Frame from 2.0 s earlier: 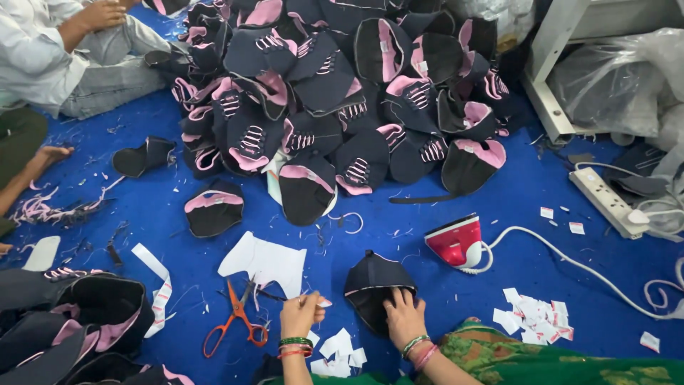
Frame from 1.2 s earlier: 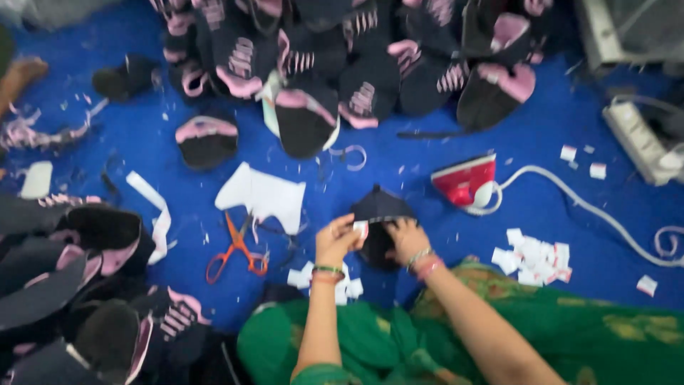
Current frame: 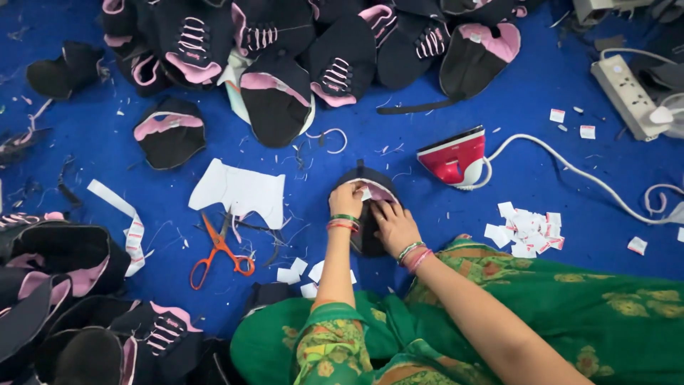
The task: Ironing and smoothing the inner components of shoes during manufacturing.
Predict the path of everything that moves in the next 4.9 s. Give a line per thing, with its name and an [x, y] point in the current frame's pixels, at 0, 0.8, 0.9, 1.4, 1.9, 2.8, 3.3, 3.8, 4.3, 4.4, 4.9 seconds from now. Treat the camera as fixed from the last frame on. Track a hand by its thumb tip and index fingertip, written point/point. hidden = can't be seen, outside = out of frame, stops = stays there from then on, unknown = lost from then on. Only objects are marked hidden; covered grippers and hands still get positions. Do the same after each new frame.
red and white electric iron: [454, 158] [454, 158] [454, 158] [454, 158] [454, 158] [441, 160] [409, 228] [398, 213] [398, 216] [399, 218] [388, 217]
left hand: [362, 190]/[363, 184] [361, 217]/[362, 197] [364, 221]/[362, 200] [361, 217]/[361, 200] [364, 218]/[359, 197] [364, 214]/[358, 197] [365, 212]/[361, 195] [365, 214]/[359, 195] [362, 217]/[359, 203] [356, 217]/[355, 210] [363, 221]/[339, 194]
right hand: [378, 235]/[372, 203] [378, 235]/[370, 200] [377, 235]/[370, 200] [376, 234]/[369, 195] [375, 231]/[368, 195] [444, 165]/[460, 155] [386, 220]/[390, 194] [374, 204]/[382, 184] [375, 204]/[382, 185] [377, 206]/[385, 184] [368, 199]/[380, 182]

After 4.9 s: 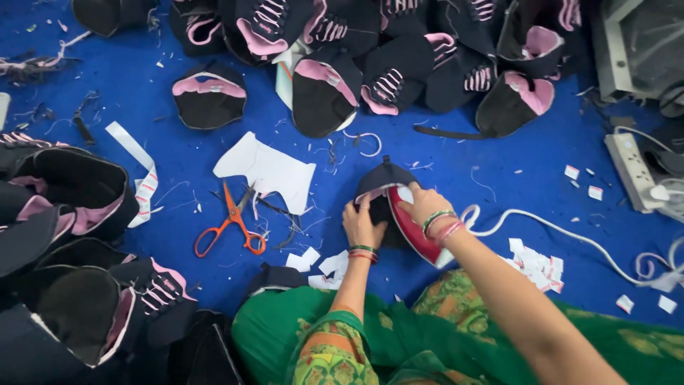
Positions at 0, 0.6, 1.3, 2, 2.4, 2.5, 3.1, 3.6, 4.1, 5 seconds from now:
red and white electric iron: [420, 222] [430, 216] [424, 226] [424, 228] [422, 218] [426, 223] [430, 235] [417, 223] [435, 232] [461, 234]
left hand: [385, 223]/[368, 192] [374, 223]/[364, 193] [373, 227]/[371, 196] stops
right hand: [401, 202]/[413, 188] [403, 225]/[406, 206] [397, 220]/[399, 193] [398, 215]/[410, 198] [386, 208]/[397, 193] [387, 215]/[396, 197] [408, 209]/[416, 204] [392, 204]/[403, 189] [411, 212]/[421, 197] [434, 219]/[444, 200]

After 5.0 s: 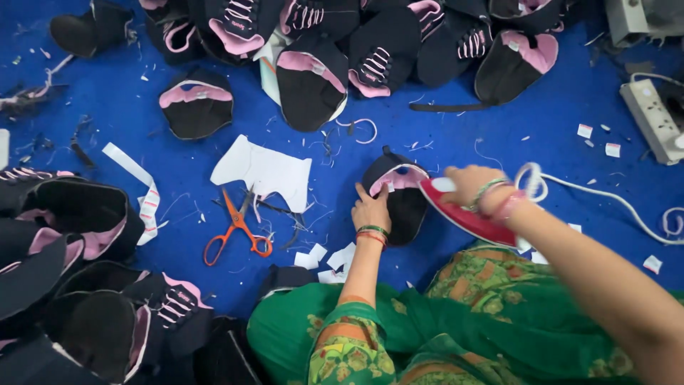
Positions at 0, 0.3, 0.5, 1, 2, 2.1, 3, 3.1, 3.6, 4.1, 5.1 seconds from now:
red and white electric iron: [470, 211] [491, 152] [489, 112] [486, 139] [499, 152] stops
navy shoe upper with pink lining: [397, 197] [405, 195] [406, 194] [395, 189] [415, 58] hidden hidden hidden hidden hidden hidden
navy shoe upper with pink lining: [105, 336] [105, 336] [105, 336] [105, 336] [105, 336] [105, 336] [330, 212] [386, 206] [411, 200] [411, 205] [417, 206]
left hand: [378, 212]/[385, 183] [382, 208]/[390, 185] [386, 193]/[390, 184] [401, 191]/[396, 180] [283, 204]/[278, 192] [241, 215]/[232, 206] [260, 192]/[253, 179] [315, 179]/[321, 168] [382, 217]/[379, 196] [333, 241]/[324, 234] [378, 215]/[383, 211]
right hand: [441, 198]/[451, 177] [482, 157]/[503, 143] [482, 132]/[499, 122] [479, 163]/[499, 149] [449, 59]/[446, 62] outside [395, 239]/[403, 181] [404, 230]/[413, 171] [429, 203]/[426, 192] [438, 206]/[450, 189] [398, 212]/[395, 215]

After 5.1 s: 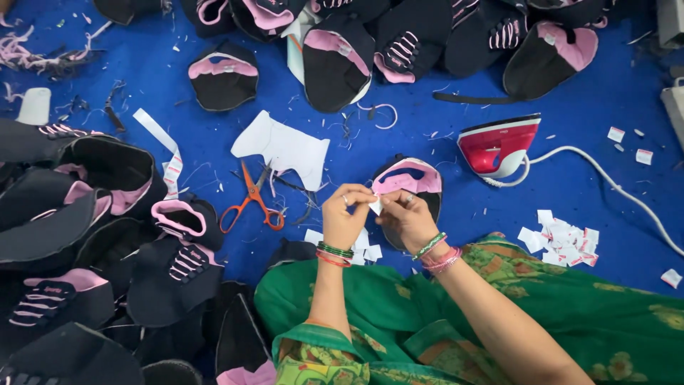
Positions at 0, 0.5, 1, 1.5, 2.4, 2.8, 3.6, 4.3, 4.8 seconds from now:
red and white electric iron: [498, 148] [498, 148] [498, 148] [498, 148] [498, 148] [498, 148] [498, 148] [486, 146] [442, 200]
small white label: [376, 205] [389, 224] [395, 186] [395, 184] [395, 179] [395, 179] [395, 179] [395, 179] hidden
left hand: [366, 199]/[371, 196] [386, 222]/[386, 221] [388, 183]/[386, 183] [392, 189]/[387, 183] [392, 202]/[394, 179] stops
right hand: [387, 199]/[384, 202] [399, 223]/[398, 224] [406, 216]/[399, 192] [410, 214]/[399, 187] [405, 206]/[398, 181] [403, 202]/[398, 178] [413, 199]/[406, 181] [478, 143]/[508, 132] [409, 196]/[433, 179]

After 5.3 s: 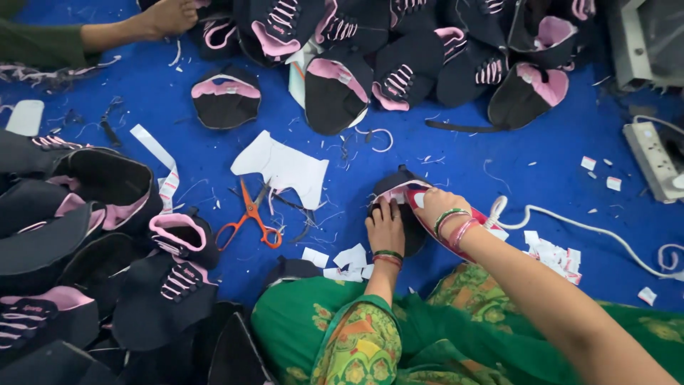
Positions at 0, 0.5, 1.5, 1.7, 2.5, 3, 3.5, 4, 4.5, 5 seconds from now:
red and white electric iron: [449, 221] [439, 219] [429, 222] [424, 219] [423, 216] [434, 221] [426, 219] [435, 213] [453, 218] [503, 149]
left hand: [394, 218]/[391, 199] [396, 220]/[392, 202] [384, 227]/[384, 199] [384, 228]/[382, 199] [391, 225]/[382, 201] [392, 224]/[383, 199] [393, 228]/[385, 204] [392, 224]/[383, 199] [387, 226]/[392, 196] [390, 221]/[395, 198]
right hand: [415, 209]/[434, 197] [405, 204]/[422, 192] [401, 207]/[419, 198] [400, 202]/[417, 193] [400, 198]/[417, 191] [411, 201]/[427, 196] [400, 195]/[419, 191] [399, 204]/[418, 196] [421, 205]/[440, 194] [497, 165]/[520, 156]

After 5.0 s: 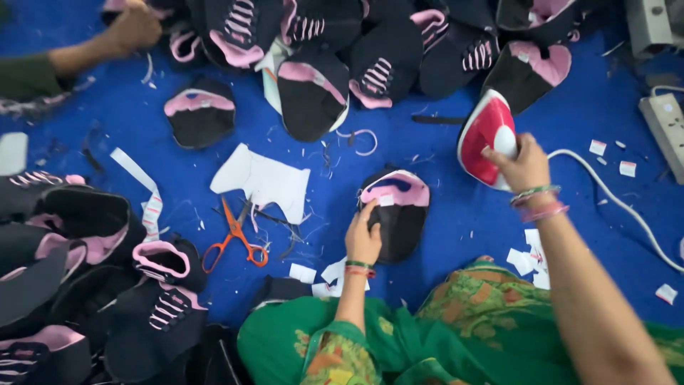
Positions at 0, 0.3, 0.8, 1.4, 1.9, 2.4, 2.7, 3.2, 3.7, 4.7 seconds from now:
red and white electric iron: [488, 141] [486, 170] [494, 148] [508, 165] stops
navy shoe upper with pink lining: [393, 213] [396, 250] hidden hidden hidden hidden hidden hidden hidden hidden
navy shoe upper with pink lining: [169, 263] [169, 263] [169, 263] [313, 190] [407, 227] [408, 226] [406, 227] [397, 218] stops
small white label: hidden hidden hidden hidden hidden hidden hidden [371, 244] [391, 208] [396, 199]
left hand: [374, 226]/[376, 202] [376, 204]/[387, 187] [261, 217]/[247, 194] [279, 186]/[266, 164] [370, 213]/[376, 187] [341, 238]/[343, 227] [364, 262]/[357, 252] [365, 238]/[368, 236] [391, 208]/[393, 202] [391, 195]/[391, 190]
right hand: [482, 159]/[507, 147] [481, 185]/[502, 172] [484, 184]/[504, 177] [437, 227]/[427, 212] [444, 235]/[423, 217] [420, 246]/[421, 231] [436, 247]/[451, 237] [408, 254]/[400, 204] [408, 250]/[400, 212] [409, 253]/[404, 204]

